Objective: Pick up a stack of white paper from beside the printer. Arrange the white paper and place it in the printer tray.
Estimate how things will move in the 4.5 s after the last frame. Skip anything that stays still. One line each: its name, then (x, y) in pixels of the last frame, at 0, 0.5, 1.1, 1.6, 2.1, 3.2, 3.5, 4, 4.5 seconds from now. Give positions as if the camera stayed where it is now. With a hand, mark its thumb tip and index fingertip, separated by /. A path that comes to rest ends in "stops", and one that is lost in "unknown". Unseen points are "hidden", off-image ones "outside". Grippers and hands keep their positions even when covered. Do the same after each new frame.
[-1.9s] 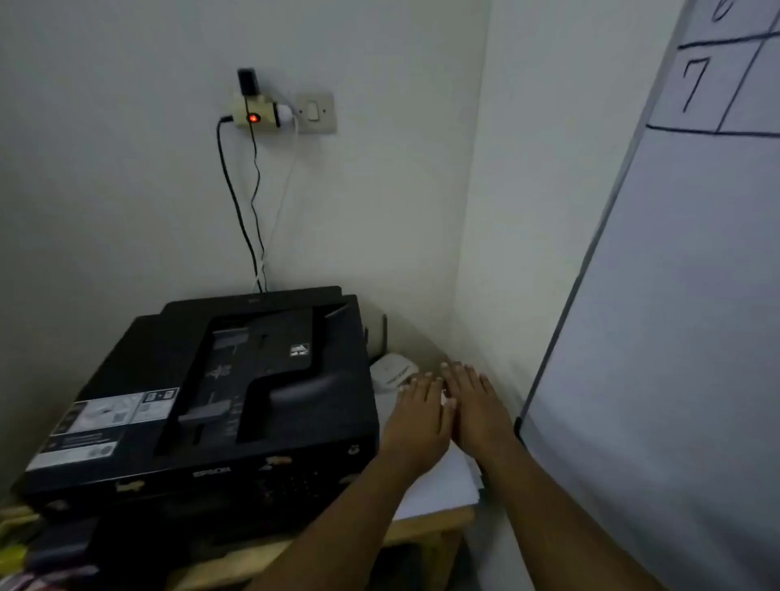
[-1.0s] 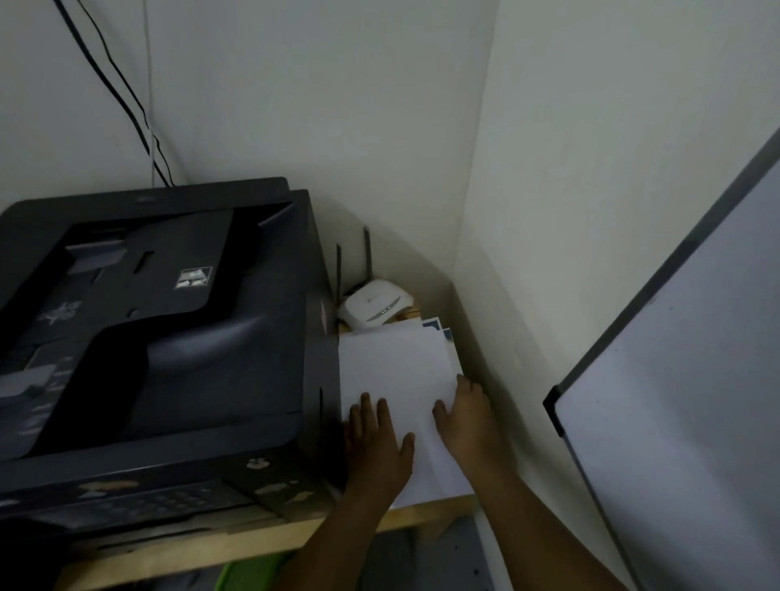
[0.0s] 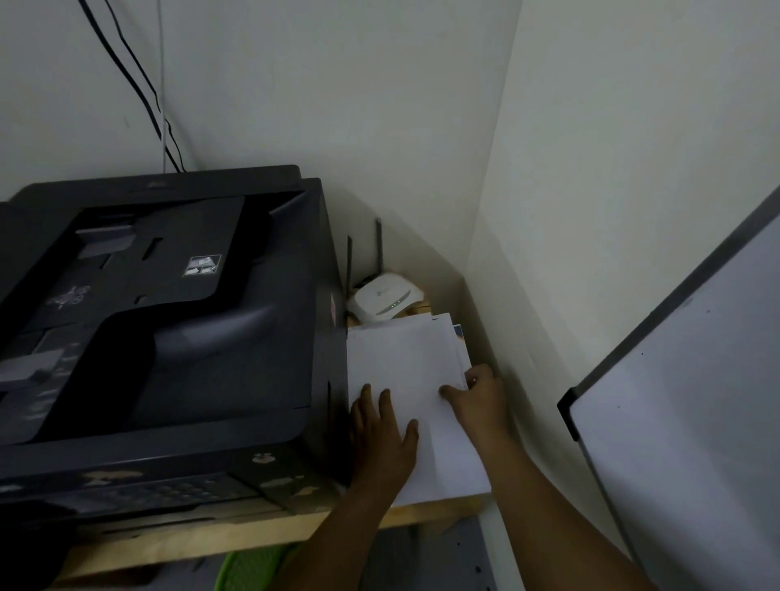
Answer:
stack of white paper: (416, 405) (412, 403) (421, 376) (475, 224) outside outside outside outside outside
left hand: (416, 419)/(386, 387) (414, 415)/(384, 387) (415, 386)/(379, 362) (420, 221)/(350, 206) outside outside outside outside outside
right hand: (438, 390)/(461, 381) (430, 384)/(442, 373) (442, 357)/(451, 335) (524, 179)/(541, 149) outside outside outside outside outside

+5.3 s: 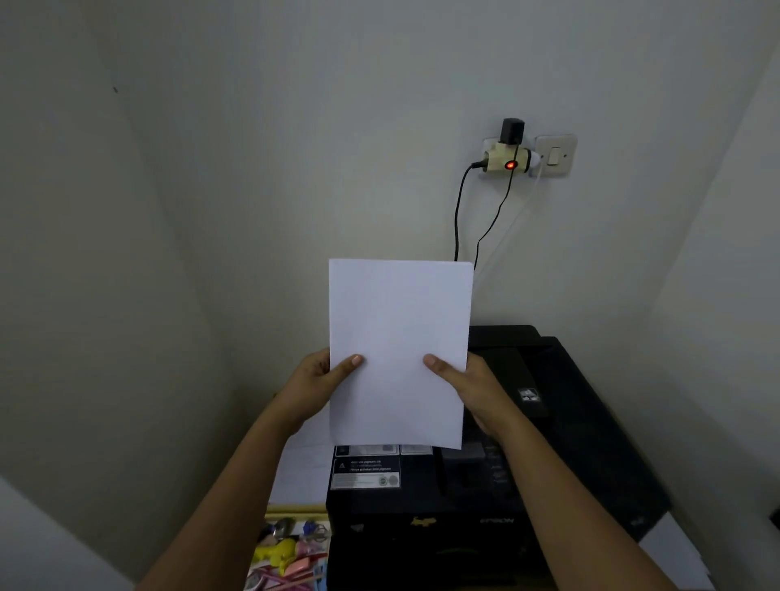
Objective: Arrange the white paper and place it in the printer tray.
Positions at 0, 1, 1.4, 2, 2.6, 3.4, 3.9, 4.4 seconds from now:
stack of white paper: (399, 352) (569, 563) outside outside outside outside outside outside
left hand: (358, 356)/(363, 354) (516, 544)/(508, 514) outside outside outside unknown
right hand: (429, 357)/(425, 349) (614, 537)/(597, 497) outside outside outside (489, 575)/(473, 575) (483, 576)/(473, 580) outside

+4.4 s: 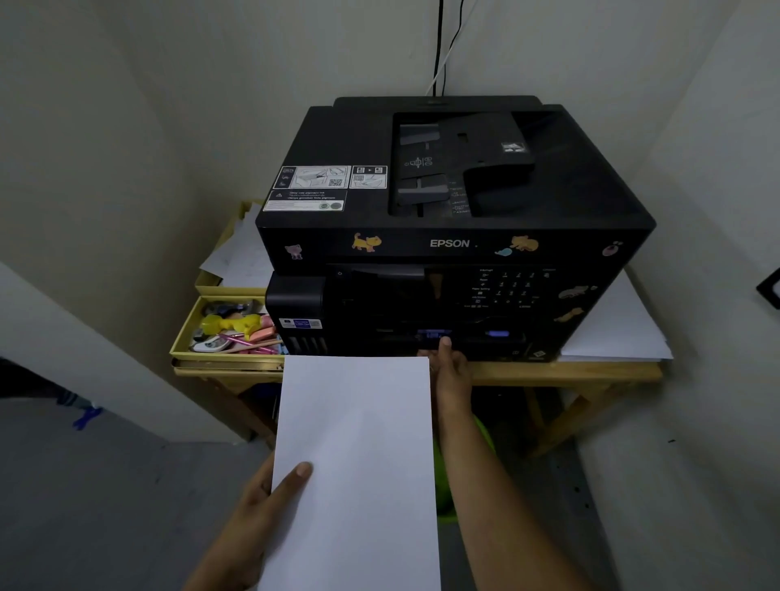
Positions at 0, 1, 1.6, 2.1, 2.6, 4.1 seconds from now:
stack of white paper: (353, 470) (358, 487) (346, 479) (357, 471) (382, 459) (385, 454)
black printer paper tray: (435, 345) (464, 395) (468, 419) (570, 363) stops
left hand: (306, 464)/(307, 442) (309, 466)/(305, 443) (290, 460)/(292, 441) (303, 450)/(302, 425) (330, 441)/(325, 418) (340, 437)/(329, 413)
right hand: (443, 340)/(433, 358) (455, 420)/(447, 418) (453, 443)/(455, 433) (460, 432)/(462, 431) (442, 424)/(452, 412) (445, 417)/(458, 402)

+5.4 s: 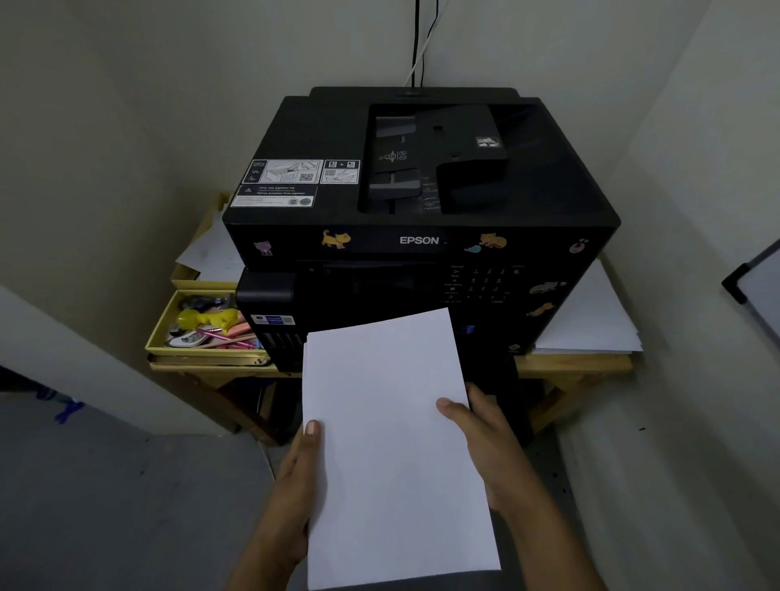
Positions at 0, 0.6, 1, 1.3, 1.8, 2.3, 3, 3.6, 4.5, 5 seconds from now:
stack of white paper: (391, 447) (395, 441) (405, 444) (415, 448) (440, 446) (429, 446) (425, 416) (419, 405) (413, 383) (412, 382)
stack of white paper: hidden hidden (316, 389) (318, 404) (320, 462) (289, 457) (281, 451) (272, 446) (277, 447) (266, 444)
left hand: (312, 420)/(328, 410) (305, 414)/(339, 415) (315, 417)/(347, 422) (322, 419)/(340, 413) (291, 426)/(296, 413) (245, 422)/(258, 413) (226, 423)/(238, 409) (223, 421)/(234, 405) (213, 418)/(225, 403) (200, 420)/(218, 406)
right hand: (440, 398)/(437, 377) (439, 395)/(442, 369) (453, 409)/(443, 385) (459, 406)/(455, 381) (481, 402)/(477, 374) (468, 407)/(462, 387) (454, 376)/(448, 369) (451, 369)/(448, 360) (445, 338)/(447, 342) (459, 387)/(457, 386)

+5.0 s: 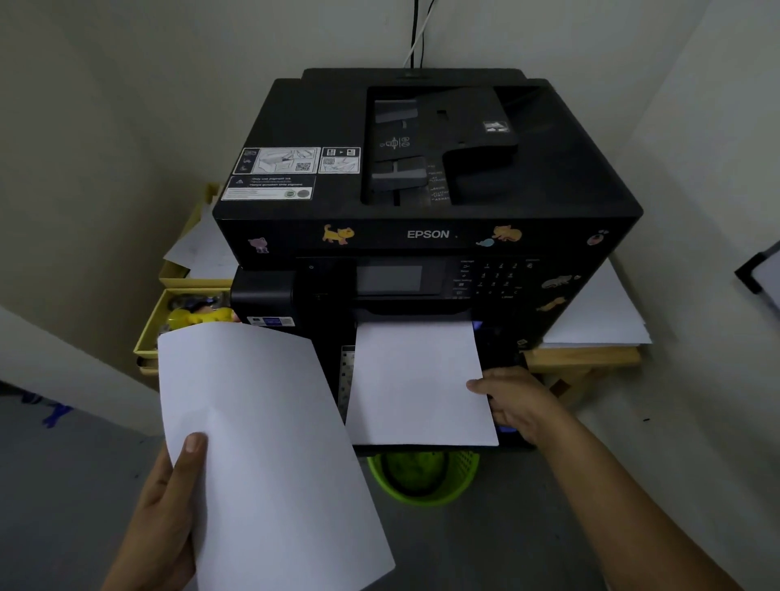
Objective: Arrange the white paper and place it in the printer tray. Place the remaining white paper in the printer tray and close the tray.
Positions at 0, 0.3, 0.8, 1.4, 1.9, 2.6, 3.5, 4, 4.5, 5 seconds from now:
stack of white paper: (268, 457) (273, 452) (276, 455) (278, 458) (280, 462) (256, 472) (264, 469) (323, 469) (426, 459) (490, 462)
left hand: (196, 434)/(214, 418) (204, 424)/(218, 412) (204, 435)/(218, 418) (202, 436)/(215, 420) (204, 440)/(225, 424) (178, 454)/(198, 433) (190, 454)/(213, 435) (253, 440)/(268, 422) (357, 419)/(362, 390) (427, 428)/(427, 412)
right hand: (468, 386)/(465, 386) (467, 374)/(464, 375) (465, 357)/(463, 363) (460, 386)/(478, 357) (409, 417)/(406, 406) (448, 399)/(448, 366) (449, 417)/(443, 400) (450, 406)/(442, 397) (484, 416)/(465, 405) (532, 436)/(535, 394)

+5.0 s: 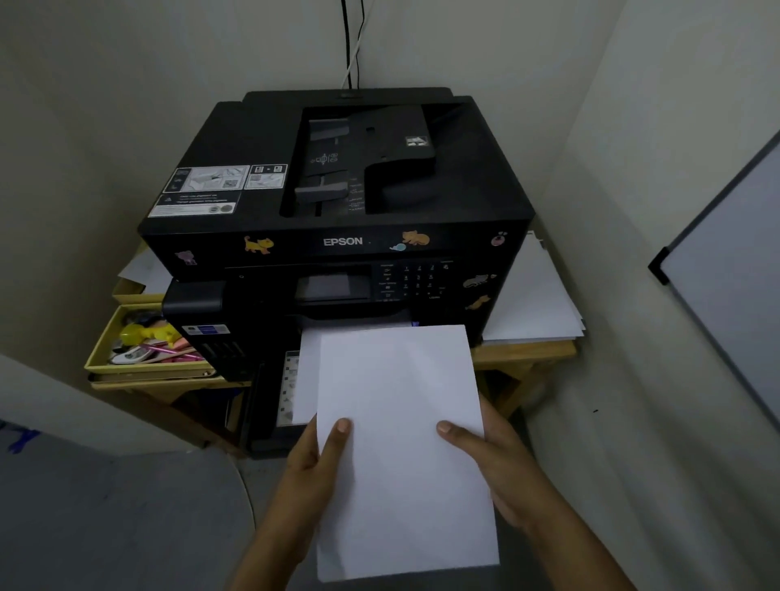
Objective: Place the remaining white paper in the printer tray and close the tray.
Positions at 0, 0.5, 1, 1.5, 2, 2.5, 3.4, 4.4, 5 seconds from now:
stack of white paper: (311, 369) (311, 369) (311, 369) (311, 369) (311, 369) (378, 342) (385, 313) hidden hidden
stack of white paper: (402, 448) (436, 451) (477, 438) (482, 434) (480, 425) (493, 420) (462, 429) (444, 405) (452, 412)
black printer paper tray: (292, 402) (292, 402) (292, 402) (368, 397) (366, 389) (374, 342) (380, 307) (365, 326) (366, 324)
left hand: (345, 420)/(346, 405) (361, 419)/(365, 434) (371, 444)/(342, 406) (375, 449)/(355, 407) (387, 450)/(375, 405) (395, 401)/(364, 340) (385, 334)/(325, 289) (375, 322)/(326, 292) (379, 330)/(327, 288)
right hand: (442, 423)/(448, 384) (471, 426)/(475, 397) (509, 414)/(513, 391) (515, 418)/(517, 387) (510, 409)/(514, 383) (519, 406)/(523, 374) (492, 414)/(487, 390) (476, 384)/(478, 357) (485, 394)/(486, 370)

